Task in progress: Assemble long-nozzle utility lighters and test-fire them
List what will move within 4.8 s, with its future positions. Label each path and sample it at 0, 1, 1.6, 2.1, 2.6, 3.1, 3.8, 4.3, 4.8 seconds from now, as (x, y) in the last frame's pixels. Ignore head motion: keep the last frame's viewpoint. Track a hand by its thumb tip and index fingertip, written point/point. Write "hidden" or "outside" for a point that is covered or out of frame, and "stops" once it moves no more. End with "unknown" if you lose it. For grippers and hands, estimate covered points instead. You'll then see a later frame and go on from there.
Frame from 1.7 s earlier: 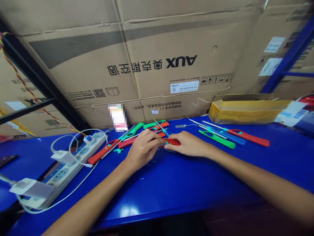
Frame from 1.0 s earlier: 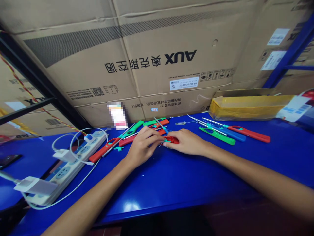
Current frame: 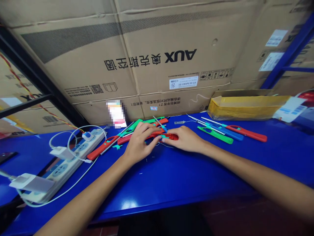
right hand: (162, 139)/(163, 142) (162, 140)/(168, 143) (164, 140)/(164, 140) (163, 140)/(164, 139) (163, 141)/(162, 138) (163, 140)/(162, 137) (167, 138)/(167, 136) stops

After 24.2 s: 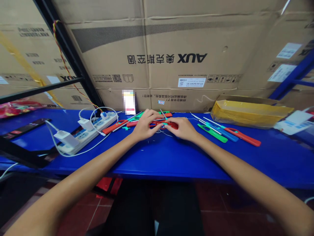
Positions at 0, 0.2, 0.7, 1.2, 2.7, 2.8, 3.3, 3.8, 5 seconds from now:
right hand: (166, 127)/(163, 124) (166, 126)/(164, 124) (165, 127)/(163, 125) (165, 127)/(162, 125) (165, 126)/(162, 128) (165, 126)/(163, 128) (167, 118)/(162, 125) (170, 122)/(162, 123) (166, 126)/(163, 125)

